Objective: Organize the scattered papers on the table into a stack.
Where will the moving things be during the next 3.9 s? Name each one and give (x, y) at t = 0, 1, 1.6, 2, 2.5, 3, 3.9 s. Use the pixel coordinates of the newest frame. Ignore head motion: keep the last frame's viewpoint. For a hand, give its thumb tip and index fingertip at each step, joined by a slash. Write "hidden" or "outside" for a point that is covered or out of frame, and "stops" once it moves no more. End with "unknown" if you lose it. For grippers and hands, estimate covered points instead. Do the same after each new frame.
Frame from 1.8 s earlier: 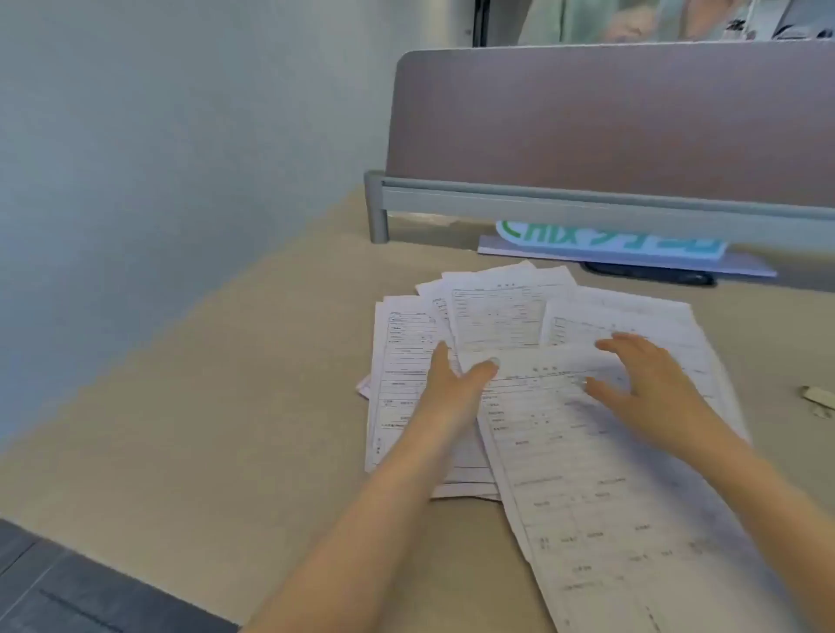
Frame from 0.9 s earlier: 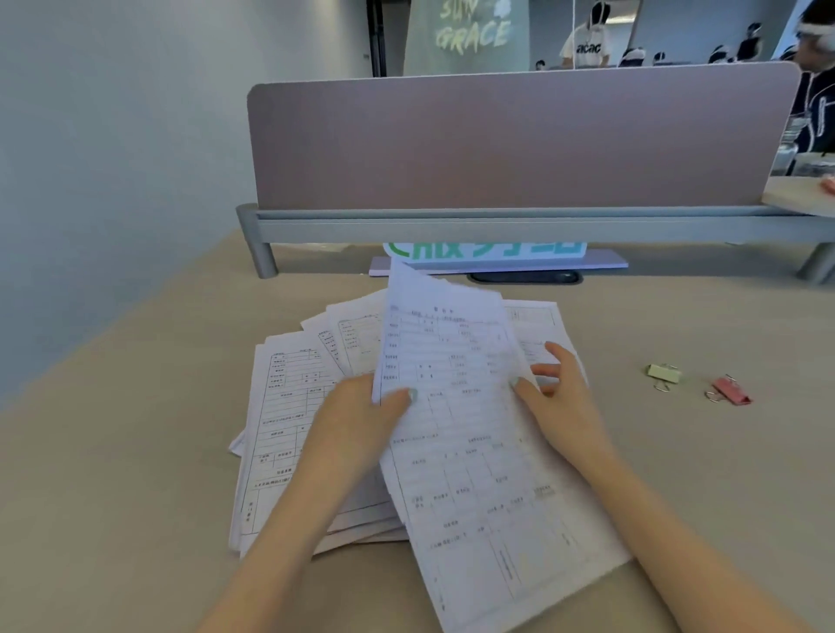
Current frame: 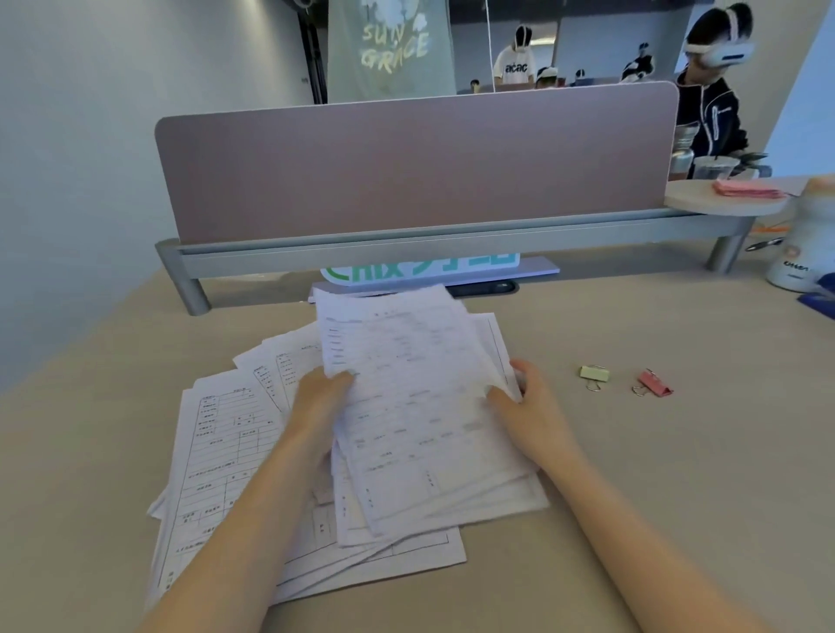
stack of printed paper forms: (411, 418) (294, 413) (248, 434) (281, 467) (298, 468) (334, 476) (352, 462)
left hand: (352, 371)/(358, 365) (225, 405)/(232, 399) (153, 461)/(168, 458) (184, 460)/(187, 455) (203, 443)/(223, 439) (241, 439)/(247, 446) (253, 448)/(269, 444)
right hand: (490, 385)/(507, 355) (447, 336)/(455, 327) (451, 350)/(465, 338) (415, 433)/(408, 437) (353, 443)/(360, 433) (384, 437)/(375, 431) (404, 427)/(396, 413)

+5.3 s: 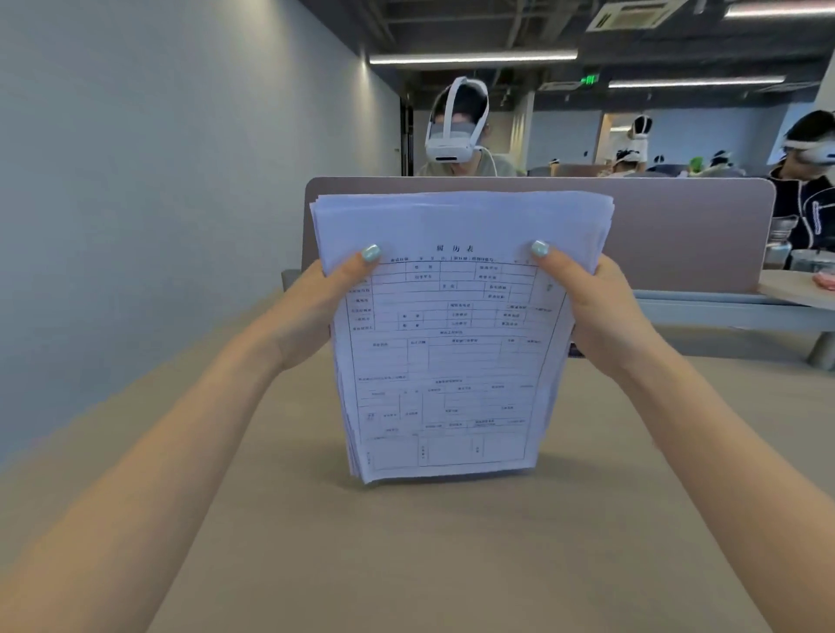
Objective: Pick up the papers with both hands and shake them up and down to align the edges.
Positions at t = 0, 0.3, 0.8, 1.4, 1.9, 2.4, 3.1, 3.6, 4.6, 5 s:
stack of printed paper forms: (454, 337) (459, 358) (462, 370) (484, 327) (491, 357) (495, 347) (507, 369) (512, 382) (503, 353) (504, 366)
left hand: (384, 238)/(405, 243) (406, 259)/(415, 207) (358, 238)/(398, 237) (400, 307)/(424, 290) (371, 256)/(430, 268) (413, 260)/(436, 258) (434, 271)/(458, 270) (421, 213)/(441, 233) (423, 267)/(449, 268) (425, 222)/(462, 209)
right hand: (530, 244)/(518, 243) (535, 265)/(516, 245) (591, 209)/(571, 225) (551, 314)/(532, 301) (625, 252)/(572, 253) (598, 251)/(567, 255) (600, 277)/(574, 261) (628, 212)/(610, 247) (590, 275)/(582, 272) (613, 229)/(591, 214)

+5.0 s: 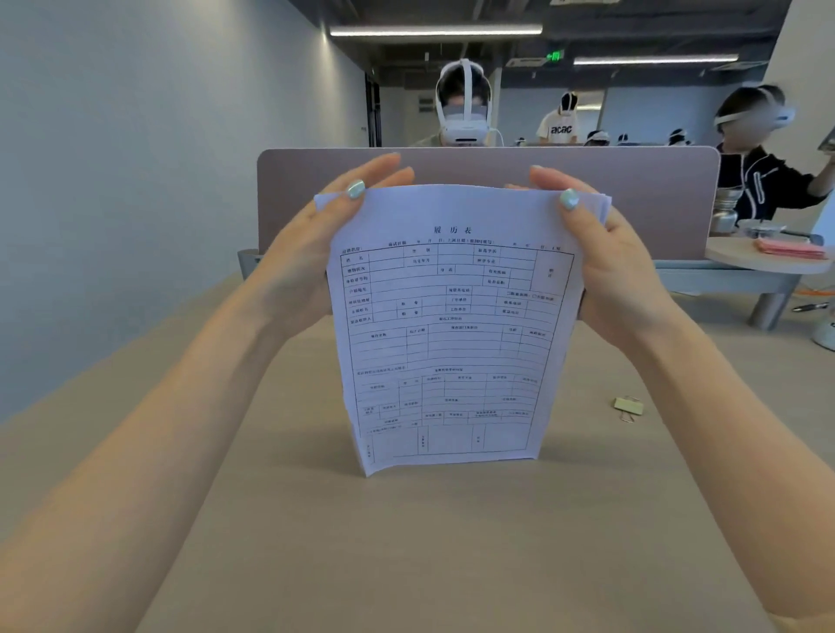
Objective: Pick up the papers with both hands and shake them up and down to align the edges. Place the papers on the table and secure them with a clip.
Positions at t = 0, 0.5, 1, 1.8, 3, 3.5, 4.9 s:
stack of printed paper forms: (454, 329) (453, 331) (440, 334) (431, 332) (475, 516) (468, 526) (470, 508)
left hand: (368, 184)/(404, 168) (345, 180)/(376, 190) (360, 266)/(387, 260) (370, 348)/(381, 334) (397, 405)/(415, 415) (394, 409)/(405, 419) (409, 404)/(430, 411)
right hand: (555, 187)/(533, 171) (578, 171)/(561, 184) (520, 240)/(504, 239) (488, 316)/(480, 308) (517, 462)/(499, 465) (615, 397)/(632, 377) (404, 378)/(404, 394)

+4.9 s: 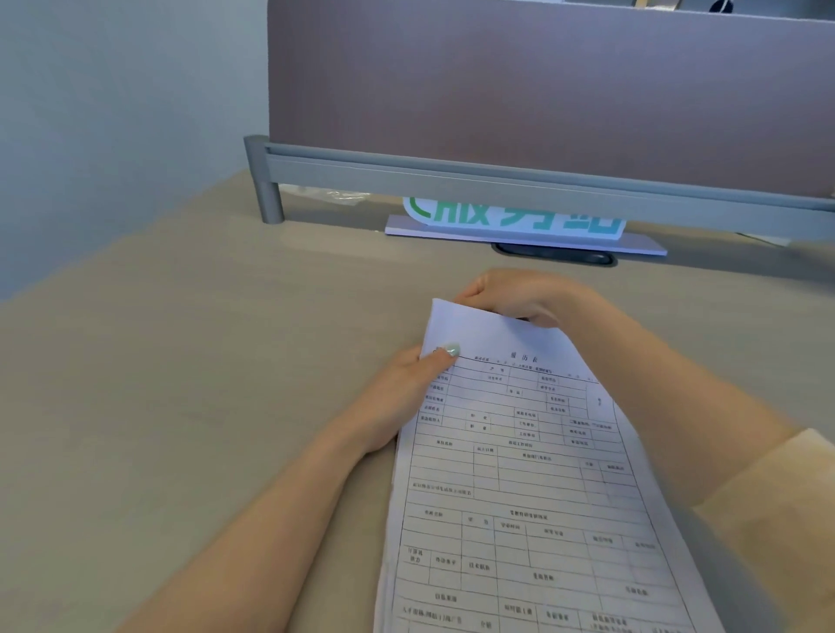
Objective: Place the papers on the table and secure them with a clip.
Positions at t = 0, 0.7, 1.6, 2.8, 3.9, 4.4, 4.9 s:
stack of printed paper forms: (522, 476) (526, 483) (523, 479) (524, 474) (510, 497) (504, 497) (471, 508)
yellow-green binder clip: hidden hidden (485, 289) (466, 318) (483, 339) (489, 335) (447, 353)
pink binder clip: outside outside outside outside outside outside (731, 384)
left hand: (455, 345)/(480, 356) (467, 350)/(490, 352) (461, 349)/(484, 368) (458, 344)/(480, 362) (468, 355)/(496, 359) (469, 353)/(469, 339) (439, 363)/(436, 344)
right hand: (446, 312)/(446, 332) (454, 323)/(451, 344) (491, 253)/(480, 272) (475, 275)/(464, 289) (459, 346)/(501, 370) (457, 341)/(481, 351) (592, 349)/(597, 326)

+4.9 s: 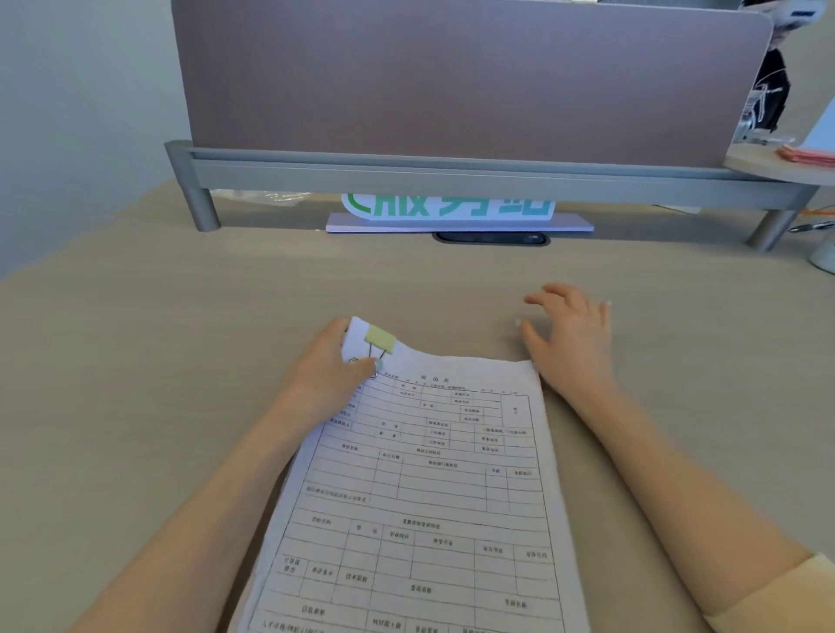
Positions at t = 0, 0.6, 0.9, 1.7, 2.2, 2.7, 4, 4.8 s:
stack of printed paper forms: (420, 483) (412, 475) (412, 475) (414, 471) (413, 470) (417, 461) (416, 462) (400, 452)
yellow-green binder clip: (380, 339) (359, 349) (359, 349) (359, 349) (359, 349) (359, 349) (359, 349) (310, 337)
pink binder clip: (561, 329) (547, 328) (517, 334) (498, 330) (502, 322) (475, 327) (475, 347) (426, 307)
left hand: (380, 352)/(376, 333) (370, 324)/(357, 288) (507, 337)/(501, 333) (470, 346)/(474, 336) (438, 329)/(437, 338) (441, 323)/(444, 342) (445, 324)/(448, 342) (392, 294)/(397, 313)
right hand: (523, 323)/(527, 301) (553, 301)/(538, 303) (513, 304)/(493, 303) (490, 315)/(484, 329) (498, 291)/(502, 326) (469, 294)/(486, 323) (479, 299)/(455, 324) (450, 373)/(438, 374)

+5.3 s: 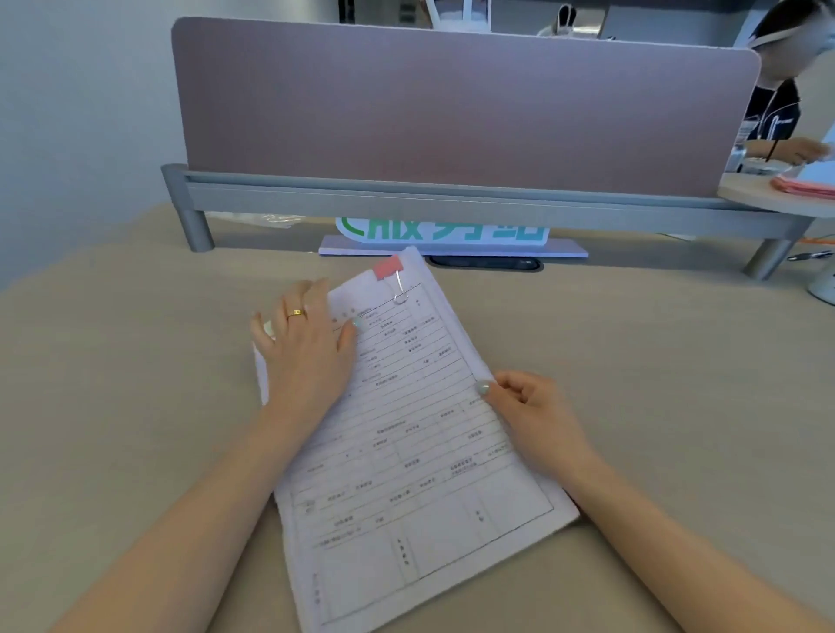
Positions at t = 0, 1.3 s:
stack of printed paper forms: (398, 437) (569, 356)
yellow-green binder clip: (269, 329) (501, 277)
pink binder clip: (388, 268) (576, 281)
left hand: (345, 321)/(324, 286) (546, 429)/(503, 368)
right hand: (476, 379)/(474, 406) (641, 341)/(657, 320)

